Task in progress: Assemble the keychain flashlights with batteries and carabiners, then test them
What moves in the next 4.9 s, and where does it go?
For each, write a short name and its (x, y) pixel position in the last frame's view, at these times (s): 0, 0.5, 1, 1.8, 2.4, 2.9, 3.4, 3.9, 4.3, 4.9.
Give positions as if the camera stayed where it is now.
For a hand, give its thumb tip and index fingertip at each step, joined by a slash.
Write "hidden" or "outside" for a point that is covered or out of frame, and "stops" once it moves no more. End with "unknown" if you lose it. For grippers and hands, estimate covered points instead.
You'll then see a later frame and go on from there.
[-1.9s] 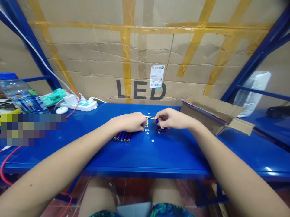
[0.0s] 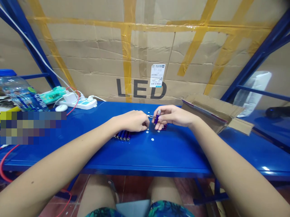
purple-blue flashlight body: (157, 118) (156, 118) (155, 119) (155, 116) (155, 117) (154, 118) (152, 114) (139, 98) (145, 100) (150, 108)
flashlight end cap with key ring: hidden hidden hidden hidden hidden hidden (137, 127) (135, 126) (151, 109) (154, 108)
left hand: (145, 128)/(148, 131) (142, 128)/(143, 129) (153, 117)/(153, 117) (152, 115)/(153, 116) (145, 128)/(147, 131) (153, 116)/(155, 117) (152, 115)/(151, 114) (140, 96)/(140, 95) (147, 102)/(148, 100) (154, 111)/(152, 110)
right hand: (159, 121)/(155, 118) (157, 120)/(153, 119) (157, 119)/(154, 120) (157, 117)/(153, 117) (158, 119)/(154, 119) (155, 120)/(153, 121) (152, 116)/(154, 120) (137, 125)/(135, 128) (153, 110)/(152, 112) (155, 108)/(155, 109)

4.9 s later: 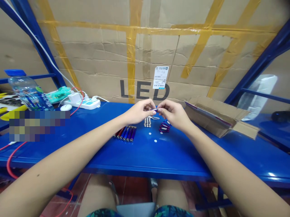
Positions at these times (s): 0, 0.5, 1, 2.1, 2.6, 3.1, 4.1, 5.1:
purple-blue flashlight body: (154, 110) (154, 112) (152, 114) (155, 113) (153, 106) (139, 97) (143, 104) (144, 105)
flashlight end cap with key ring: (157, 109) (159, 111) (157, 115) (158, 113) (155, 107) (144, 97) (147, 104) (149, 106)
left hand: (157, 112)/(155, 111) (156, 108)/(155, 112) (157, 115)/(155, 118) (155, 113)/(156, 116) (153, 106)/(153, 109) (143, 98)/(146, 97) (147, 103)/(149, 104) (149, 105)/(151, 106)
right hand: (158, 109)/(159, 111) (162, 110)/(159, 114) (159, 115)/(163, 120) (157, 115)/(162, 118) (154, 107)/(159, 112) (172, 106)/(172, 109) (164, 134)/(164, 136) (160, 134)/(160, 138)

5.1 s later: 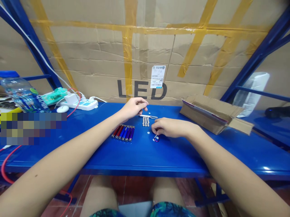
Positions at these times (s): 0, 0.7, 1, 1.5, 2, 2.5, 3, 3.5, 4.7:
purple-blue flashlight body: (142, 104) (142, 105) (147, 110) (146, 110) (146, 110) (149, 112) (145, 109) (151, 107) (152, 112)
flashlight end cap with key ring: (147, 105) (148, 105) (153, 112) (153, 110) (153, 110) (153, 111) (152, 109) (156, 109) hidden
blue carabiner: (156, 138) (155, 129) (157, 113) (156, 112) (156, 110) (157, 110) (157, 109) (161, 116) hidden
left hand: (146, 104)/(149, 105) (148, 105)/(150, 107) (155, 112)/(155, 113) (153, 112)/(154, 112) (153, 111)/(153, 112) (155, 114)/(154, 111) (151, 111)/(151, 109) (154, 110)/(154, 109) (137, 87)/(154, 97)
right hand: (159, 133)/(159, 137) (161, 131)/(162, 130) (161, 115)/(160, 113) (154, 111)/(156, 114) (155, 109)/(159, 111) (158, 109)/(158, 113) (159, 106)/(161, 111) (156, 108)/(156, 114) (154, 113)/(160, 119)

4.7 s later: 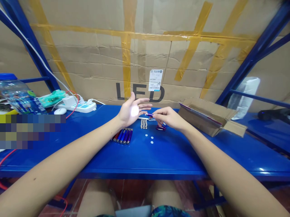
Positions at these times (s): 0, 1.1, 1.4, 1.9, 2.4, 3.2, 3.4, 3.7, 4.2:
purple-blue flashlight body: (150, 115) (150, 116) (150, 116) (152, 114) (152, 113) (149, 113) (146, 110) (144, 113) (145, 116)
flashlight end cap with key ring: hidden hidden hidden hidden hidden hidden (151, 111) (149, 115) (149, 117)
blue carabiner: hidden hidden hidden hidden hidden hidden (154, 113) (152, 116) (152, 119)
left hand: (135, 90)/(152, 100) (136, 90)/(153, 103) (136, 91)/(153, 103) (136, 93)/(152, 103) (136, 91)/(152, 103) (148, 113)/(148, 110) (142, 109)/(143, 108) (141, 111)/(144, 111) (138, 115)/(145, 115)
right hand: (152, 115)/(158, 122) (152, 116)/(158, 122) (153, 116)/(154, 120) (155, 114)/(154, 119) (155, 113)/(155, 118) (152, 114)/(152, 112) (153, 111)/(151, 110) (153, 113)/(148, 115) (155, 116)/(151, 120)

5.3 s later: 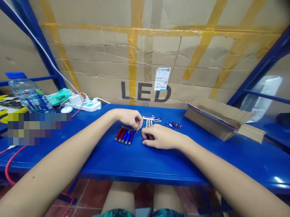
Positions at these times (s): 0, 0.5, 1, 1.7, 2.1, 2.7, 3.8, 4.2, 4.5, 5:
purple-blue flashlight body: (146, 136) (164, 120) (164, 117) (159, 122) (159, 122) (159, 119) (160, 118) (160, 118) (160, 117) (159, 119)
left hand: (138, 130)/(139, 130) (148, 125)/(151, 128) (150, 129)/(154, 133) (147, 131)/(146, 133) (147, 131)/(147, 132) (158, 120)/(159, 121) (158, 118)/(158, 119) (157, 118)/(159, 119) (152, 128)/(153, 131) (153, 125)/(153, 127)
right hand: (145, 142)/(148, 143) (164, 123)/(166, 118) (164, 119)/(164, 118) (160, 124)/(157, 123) (160, 124)/(155, 122) (160, 121)/(156, 121) stops

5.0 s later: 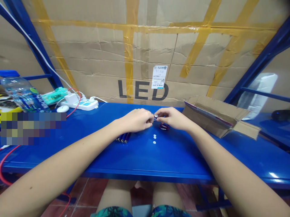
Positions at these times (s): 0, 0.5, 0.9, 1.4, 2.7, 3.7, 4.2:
purple-blue flashlight body: (155, 117) (155, 117) (151, 112) (142, 101) (153, 115) stops
flashlight end cap with key ring: (135, 131) (135, 131) (135, 131) (136, 131) (156, 114) stops
left hand: (150, 123)/(150, 125) (154, 116)/(156, 118) (151, 110)/(152, 110) (143, 101)/(144, 101) (155, 113)/(153, 120) (156, 116)/(153, 117) (154, 115)/(152, 117)
right hand: (157, 119)/(154, 118) (156, 119)/(153, 119) (151, 117)/(151, 118) (136, 131)/(136, 133) (159, 113)/(156, 118) (157, 116)/(160, 120) (157, 116)/(160, 120)

